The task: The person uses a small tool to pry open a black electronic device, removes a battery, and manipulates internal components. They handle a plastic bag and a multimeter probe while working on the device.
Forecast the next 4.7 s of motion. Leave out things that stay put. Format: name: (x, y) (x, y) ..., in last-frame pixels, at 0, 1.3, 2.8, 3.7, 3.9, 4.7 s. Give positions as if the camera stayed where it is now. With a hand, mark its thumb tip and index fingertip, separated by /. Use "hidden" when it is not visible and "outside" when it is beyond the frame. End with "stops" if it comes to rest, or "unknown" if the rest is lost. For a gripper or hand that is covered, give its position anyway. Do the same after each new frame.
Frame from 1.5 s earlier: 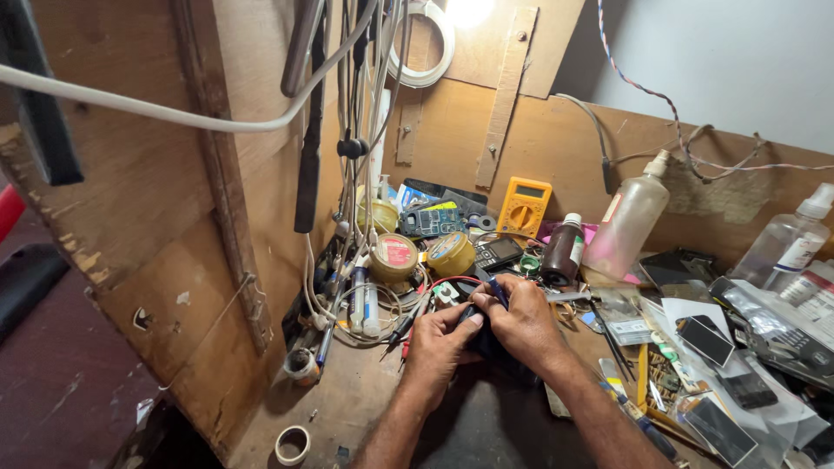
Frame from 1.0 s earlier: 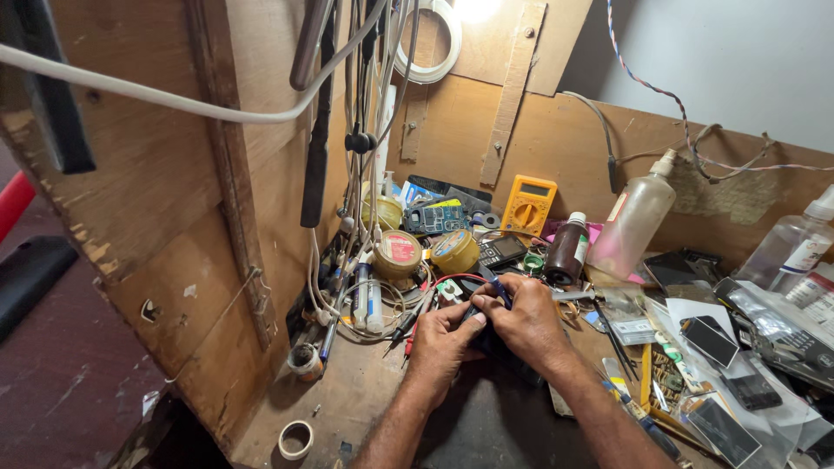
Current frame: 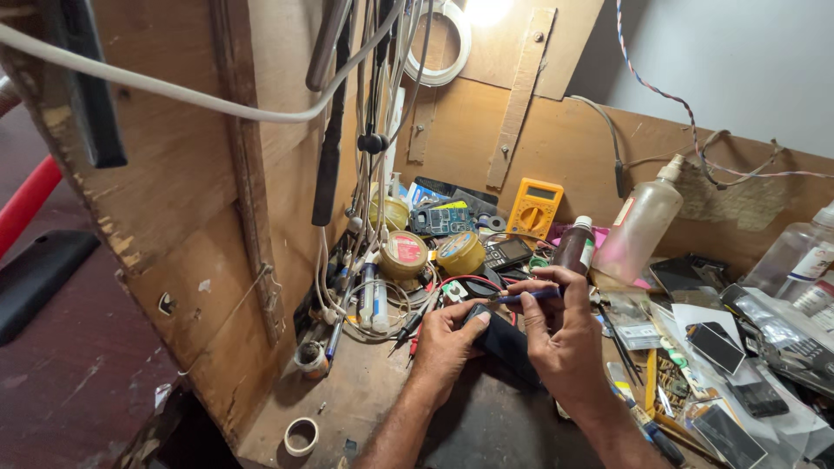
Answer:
small blue screwdriver: (526, 296) (520, 300) (498, 285) stops
right hand: (525, 298)/(539, 272) (515, 303)/(523, 284) (489, 284)/(500, 265) (485, 275)/(509, 262) (484, 277)/(502, 261) (485, 276)/(508, 259)

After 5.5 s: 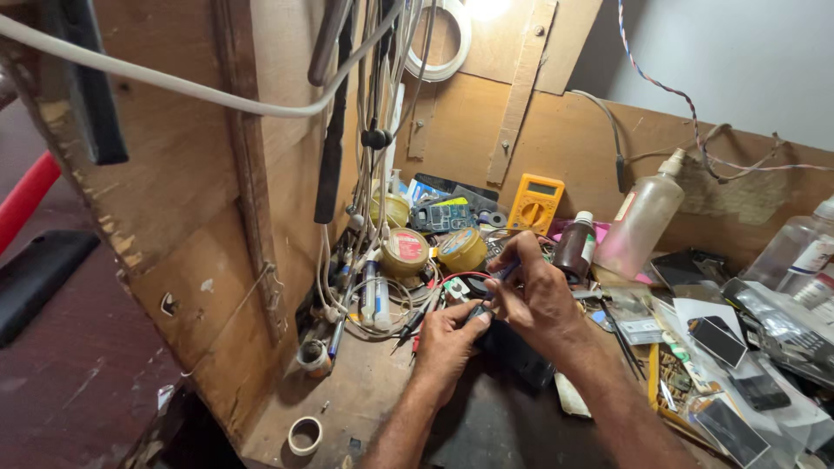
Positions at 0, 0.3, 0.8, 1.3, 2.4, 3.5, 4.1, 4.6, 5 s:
black mobile phone: (512, 349) (510, 349) (510, 350) (510, 351) (511, 351) (502, 348) (501, 346) (501, 344) (496, 341)
small blue screwdriver: (502, 278) (505, 278) (509, 277) (506, 277) (499, 279) (559, 289) (540, 297) (526, 294) (514, 294)
right hand: (488, 282)/(505, 263) (483, 277)/(510, 261) (485, 279)/(512, 263) (486, 278)/(515, 264) (487, 285)/(504, 266) (544, 283)/(569, 255) (526, 296)/(546, 265) (512, 294)/(526, 266) (499, 291)/(517, 284)

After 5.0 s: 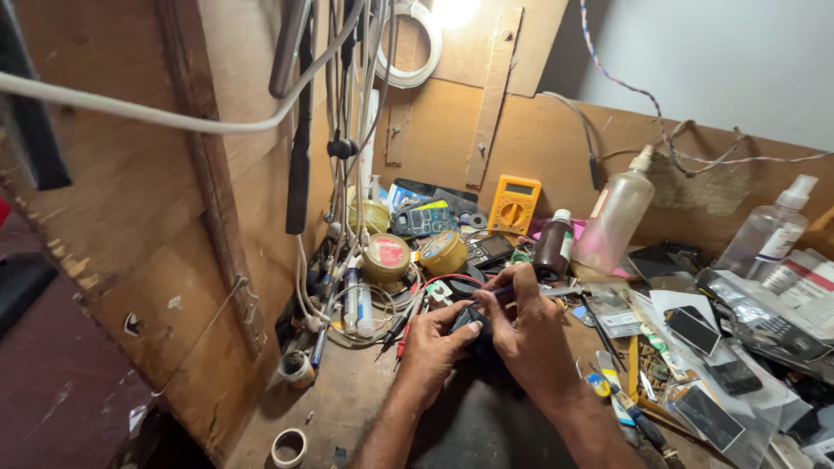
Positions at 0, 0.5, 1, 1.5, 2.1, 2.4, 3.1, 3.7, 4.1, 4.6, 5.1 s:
black mobile phone: (481, 341) (492, 347) (484, 345) (472, 337) (464, 330) (462, 330) (489, 354) (473, 327) (483, 322) (469, 336) (463, 332)
small blue screwdriver: (495, 294) (508, 296) (492, 291) (484, 288) (480, 284) (484, 284) (603, 291) (586, 325) (571, 296) (585, 295) (624, 291)
flat black phone battery: hidden hidden hidden hidden hidden hidden (488, 352) (465, 324) (476, 328) (465, 343) (459, 340)
left hand: (479, 327)/(482, 304) (480, 327)/(485, 304) (480, 328)/(485, 306) (478, 328)/(479, 304) (473, 327)/(475, 303) (468, 327)/(472, 303) (471, 329)/(467, 302) (446, 309)/(446, 307) (457, 329)/(472, 312) (462, 324)/(476, 309) (458, 315)/(474, 308)
right hand: (480, 292)/(498, 284) (495, 296)/(505, 287) (483, 295)/(493, 284) (472, 286)/(493, 282) (474, 287)/(480, 274) (466, 278)/(487, 269) (596, 279)/(625, 260) (575, 324)/(580, 317) (564, 303)/(560, 285) (580, 304)/(580, 289) (617, 303)/(628, 275)

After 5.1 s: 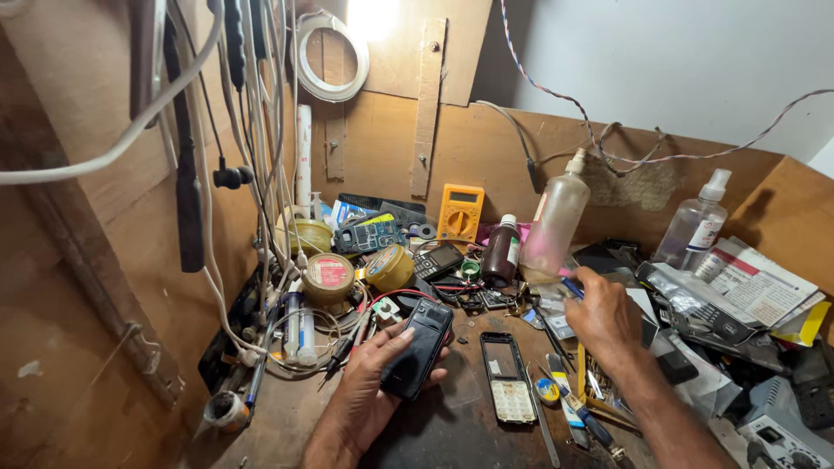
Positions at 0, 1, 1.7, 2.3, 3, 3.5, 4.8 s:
black mobile phone: (416, 348) (420, 348) (417, 346) (414, 343) (412, 344) (413, 344) (390, 330)
small blue screwdriver: (573, 289) (518, 302) (537, 300) (564, 300) (556, 300) (549, 302) (478, 351)
flat black phone battery: (412, 357) (417, 356) (413, 354) (410, 351) (410, 351) (410, 352) (389, 339)
left hand: (408, 332)/(426, 321) (413, 331)/(428, 324) (398, 322)/(427, 320) (385, 317)/(428, 318) (386, 318)/(424, 319) (387, 319)/(426, 320) (369, 314)/(401, 311)
right hand: (568, 301)/(576, 273) (522, 318)/(502, 291) (530, 312)/(519, 306) (557, 312)/(548, 298) (547, 309)/(541, 298) (533, 310)/(531, 303) (463, 366)/(481, 367)

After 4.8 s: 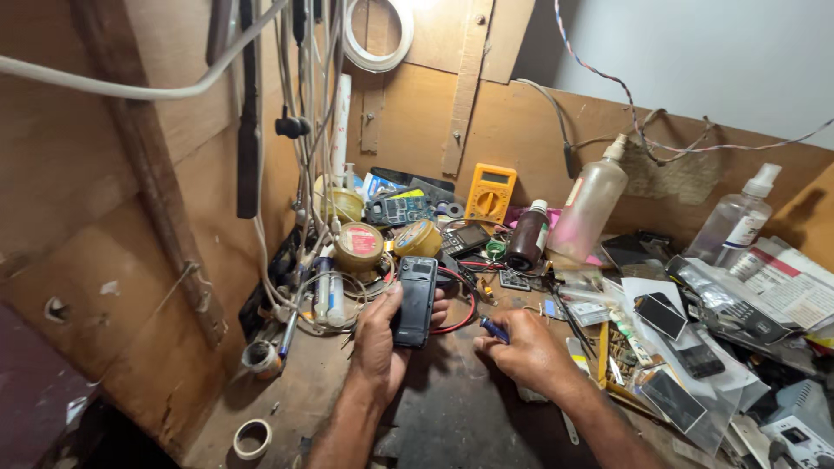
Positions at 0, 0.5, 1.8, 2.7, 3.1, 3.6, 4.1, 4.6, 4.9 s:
black mobile phone: (413, 302) (425, 302) (422, 309) (443, 317) (438, 318) (447, 332) (428, 296) (450, 299) (432, 311)
small blue screwdriver: (496, 331) (506, 331) (496, 338) (519, 311) (499, 321) (565, 285) (576, 314) (546, 328) (521, 326)
flat black phone battery: (412, 310) (426, 311) (422, 318) (449, 325) (443, 325) (445, 323) (419, 298) (460, 300) (432, 314)
left hand: (394, 284)/(425, 285) (417, 292)/(436, 283) (414, 293)/(432, 286) (447, 317)/(443, 294) (425, 301)/(441, 293) (452, 346)/(456, 301) (409, 277)/(406, 275) (431, 285)/(433, 278) (420, 263)/(433, 271)
right hand: (481, 344)/(498, 347) (483, 343)/(491, 342) (493, 352)/(481, 340) (499, 308)/(509, 315) (487, 324)/(498, 323) (542, 278)/(550, 292) (593, 315)/(574, 305) (556, 324)/(530, 324) (519, 329)/(509, 325)

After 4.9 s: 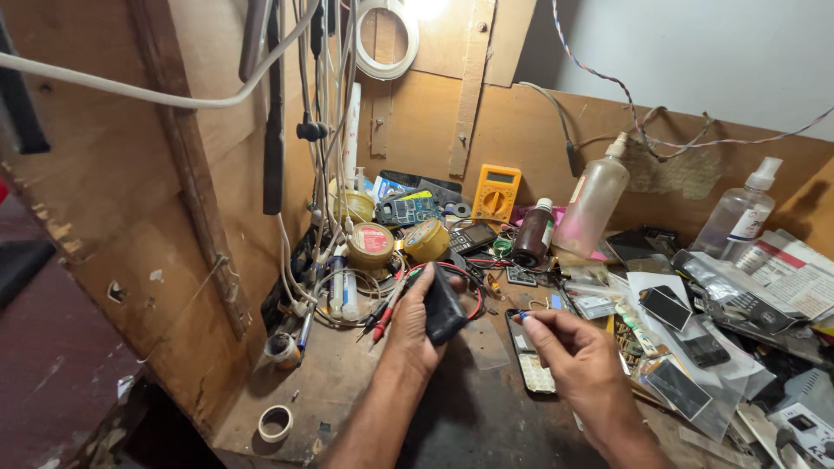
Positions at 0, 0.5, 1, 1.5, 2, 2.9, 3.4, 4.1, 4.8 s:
black mobile phone: (442, 307) (453, 311) (456, 315) (447, 313) (445, 313) (452, 315) (459, 314) (456, 323) (423, 319)
small blue screwdriver: (528, 318) (495, 340) (488, 330) (461, 339) (458, 338) (503, 325) (488, 314) (656, 340) (666, 364)
flat black phone battery: (442, 310) (452, 302) (456, 304) (446, 304) (444, 302) (450, 307) (462, 311) (598, 333) (608, 355)
left hand: (429, 261)/(442, 268) (422, 275)/(462, 280) (429, 278)/(459, 274) (415, 281)/(462, 294) (414, 282)/(461, 296) (419, 285)/(452, 289) (429, 283)/(461, 273) (431, 280)/(460, 287) (449, 307)/(439, 300)
right hand: (526, 321)/(517, 318) (482, 347)/(474, 325) (476, 336)/(468, 326) (468, 363)/(462, 331) (464, 349)/(463, 336) (471, 325)/(493, 321) (454, 331)/(477, 306) (623, 335)/(624, 346) (630, 356)/(634, 371)

